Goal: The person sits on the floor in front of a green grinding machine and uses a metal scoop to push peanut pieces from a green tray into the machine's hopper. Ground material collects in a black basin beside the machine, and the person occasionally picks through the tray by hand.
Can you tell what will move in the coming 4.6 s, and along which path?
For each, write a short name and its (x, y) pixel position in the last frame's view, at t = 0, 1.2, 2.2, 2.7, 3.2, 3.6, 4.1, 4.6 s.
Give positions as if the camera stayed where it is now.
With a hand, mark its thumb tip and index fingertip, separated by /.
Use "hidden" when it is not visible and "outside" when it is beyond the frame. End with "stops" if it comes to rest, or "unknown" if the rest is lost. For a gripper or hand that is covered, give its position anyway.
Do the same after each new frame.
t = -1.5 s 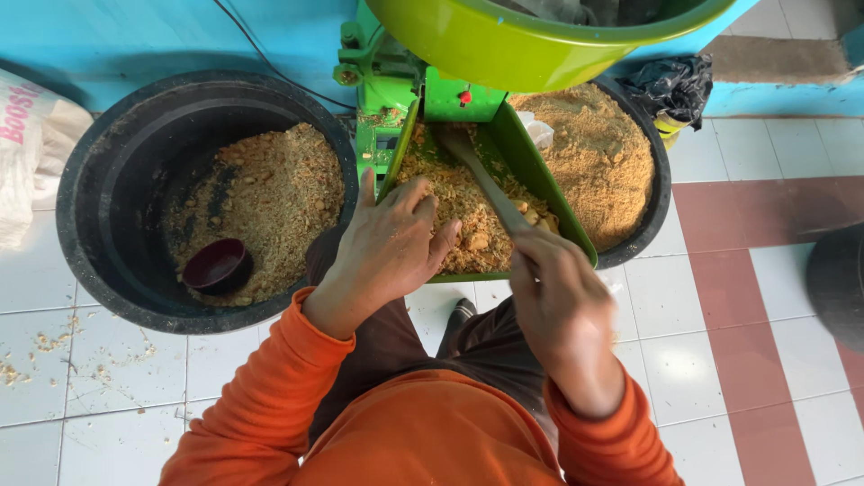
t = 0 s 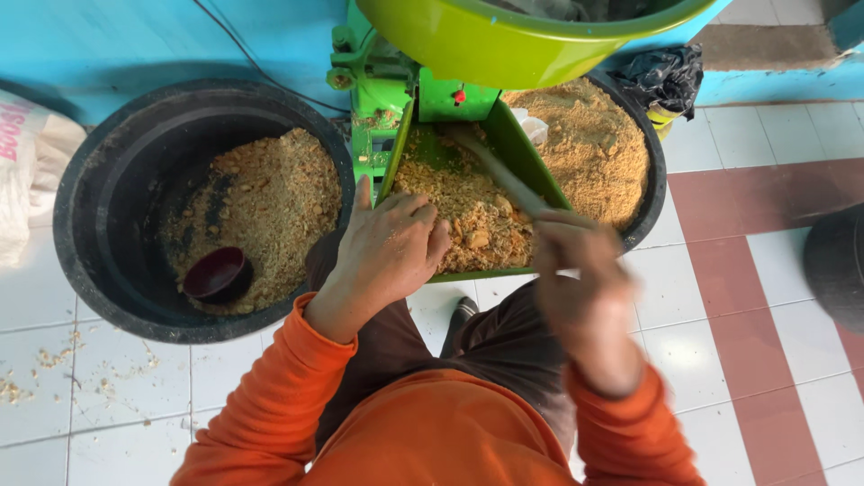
long-handled spatula scoop: (508, 181) (661, 214) (619, 223) (543, 202) (503, 195) (571, 223) (518, 176) (622, 250)
left hand: (441, 224)/(427, 224) (471, 250)/(479, 232) (471, 128)/(468, 134) (418, 193)/(422, 196) (448, 227)/(449, 217) (464, 231)/(463, 218) (464, 221)/(463, 225) (462, 167)/(454, 166)
right hand: (545, 227)/(547, 224) (758, 215)/(777, 192) (678, 267)/(693, 263) (569, 254)/(584, 251) (525, 257)/(533, 248) (634, 285)/(645, 274) (540, 230)/(551, 219) (691, 300)/(709, 288)

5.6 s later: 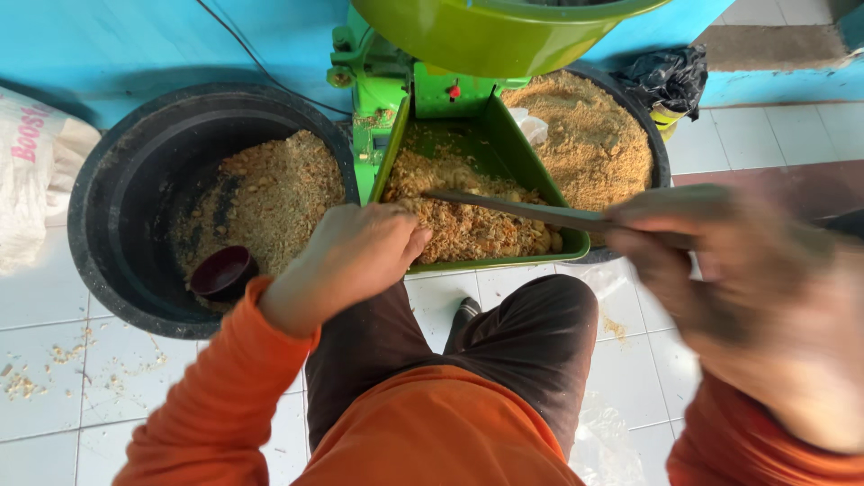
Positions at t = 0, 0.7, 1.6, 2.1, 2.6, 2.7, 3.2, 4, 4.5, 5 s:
long-handled spatula scoop: (533, 212) (456, 185) (447, 193) (472, 175) (455, 197) (460, 193) (454, 165) (540, 193) (574, 196) (541, 176)
left hand: (425, 237)/(395, 246) (427, 238)/(397, 219) (425, 216)/(400, 214) (415, 216)/(404, 211) (410, 219)/(407, 211) (411, 221)/(406, 213) (410, 222)/(403, 213) (434, 243)/(425, 227) (434, 163)/(435, 167) (431, 204)/(433, 202)
right hand: (627, 241)/(632, 210) (485, 245)/(494, 237) (480, 259)/(494, 251) (485, 240)/(494, 235) (487, 257)/(501, 254) (491, 245)/(505, 244) (476, 217)/(482, 216) (586, 244)/(598, 238) (647, 249)/(657, 239) (592, 231)/(599, 225)

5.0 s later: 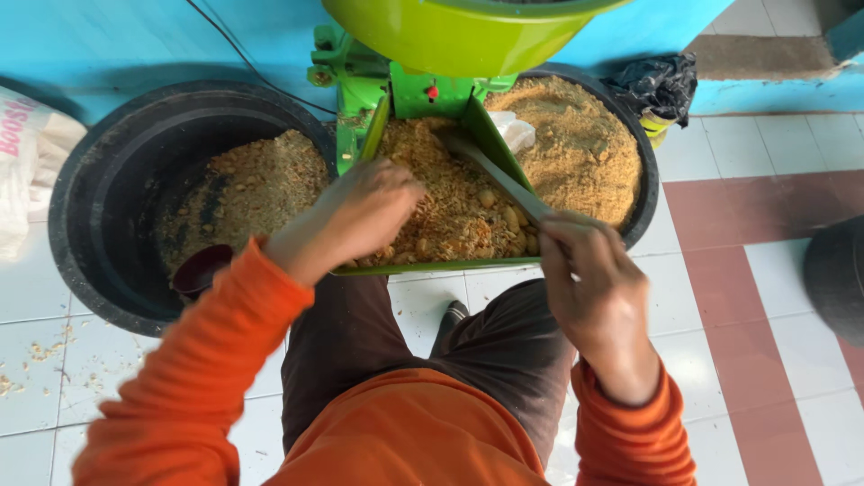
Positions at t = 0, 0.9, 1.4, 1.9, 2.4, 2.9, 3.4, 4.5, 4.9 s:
long-handled spatula scoop: (497, 174) (516, 192) (447, 156) (411, 196) (420, 161) (553, 215) (504, 196) (443, 163) (559, 206)
left hand: (399, 203)/(402, 201) (406, 224)/(407, 213) (398, 223)/(395, 216) (399, 219)/(390, 215) (397, 217)/(389, 216) (398, 219)/(396, 212) (402, 215)/(400, 199) (396, 196)/(373, 208) (399, 194)/(382, 200)
right hand: (548, 231)/(555, 226) (591, 246)/(599, 238) (471, 212)/(475, 200) (451, 271)/(456, 256) (441, 225)/(440, 210) (649, 278)/(652, 253) (559, 260)/(560, 234) (456, 215)/(460, 207) (644, 248)/(660, 232)

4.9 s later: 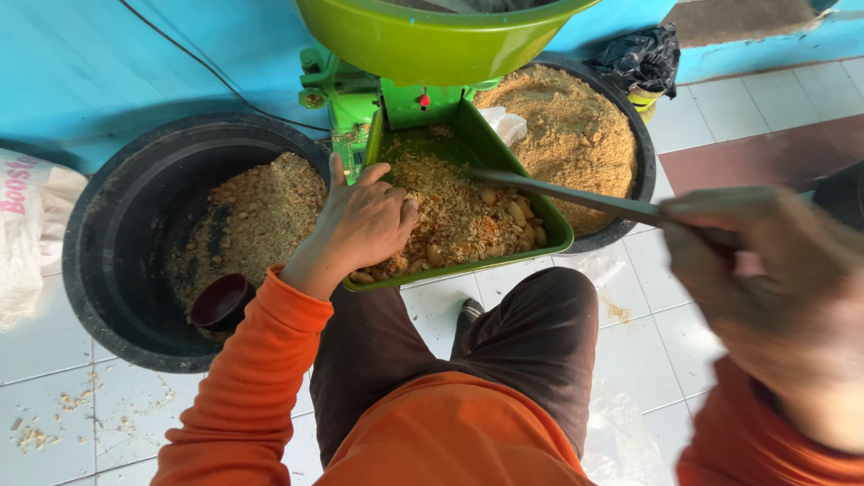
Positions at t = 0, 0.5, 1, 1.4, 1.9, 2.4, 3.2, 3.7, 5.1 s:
long-handled spatula scoop: (578, 197) (476, 166) (540, 176) (540, 194) (475, 167) (510, 178) (477, 173) (527, 183) (540, 179)
right hand: (669, 228)/(682, 211) (515, 214)/(518, 204) (634, 227)/(640, 211) (617, 235)/(623, 217) (513, 221)/(519, 214) (583, 238)/(585, 221) (516, 232)/(521, 224) (595, 222)/(601, 217) (631, 216)/(634, 205)

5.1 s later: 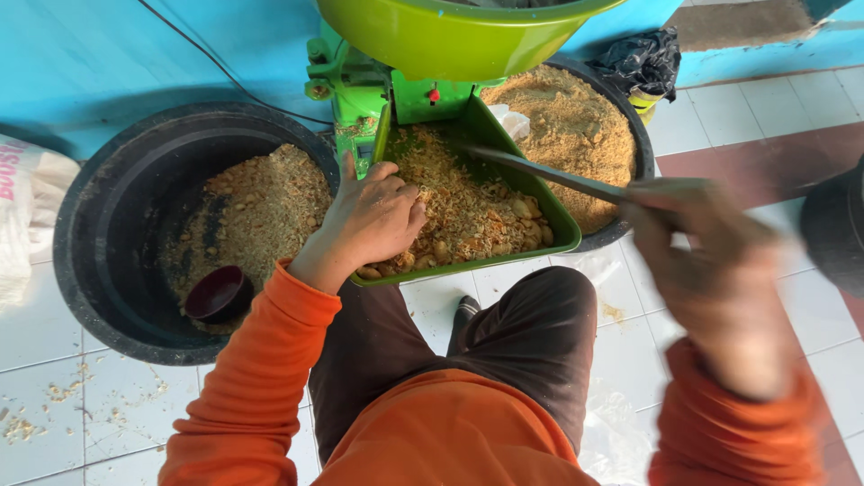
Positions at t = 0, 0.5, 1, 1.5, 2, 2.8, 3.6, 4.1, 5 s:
long-handled spatula scoop: (553, 175) (490, 180) (467, 170) (504, 169) (493, 175) (642, 202) (560, 210) (477, 158) (549, 184)
right hand: (644, 215)/(648, 204) (535, 227)/(541, 219) (506, 227)/(511, 217) (571, 228)/(574, 211) (545, 226)/(548, 215) (743, 247)/(746, 226) (631, 249)/(637, 226) (497, 210)/(503, 201) (641, 228)/(645, 216)

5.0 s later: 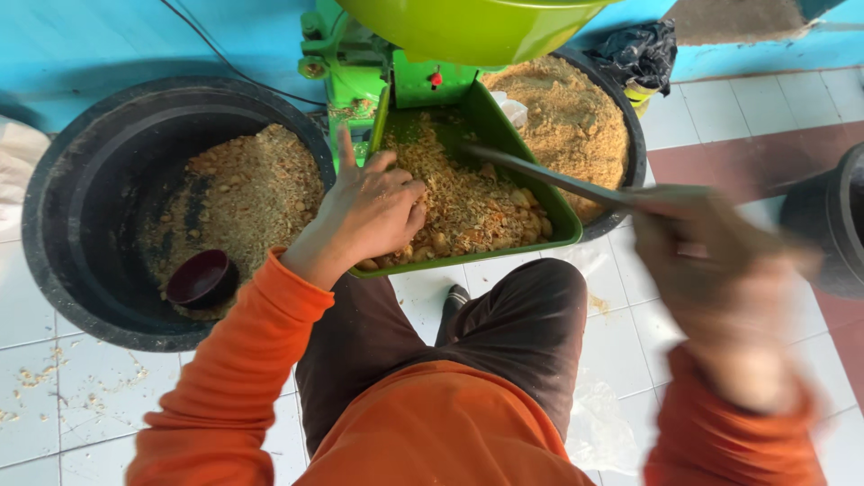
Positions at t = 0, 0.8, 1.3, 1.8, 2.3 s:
long-handled spatula scoop: (553, 178) (573, 187) (547, 179) (486, 145) (592, 180)
left hand: (416, 206)/(406, 199) (462, 245)/(463, 237) (455, 239)/(455, 221) (452, 238)/(448, 227) (469, 269)/(468, 237)
right hand: (646, 227)/(652, 215) (655, 243)/(665, 224) (594, 223)/(599, 211) (510, 196)/(514, 186) (697, 233)/(700, 214)

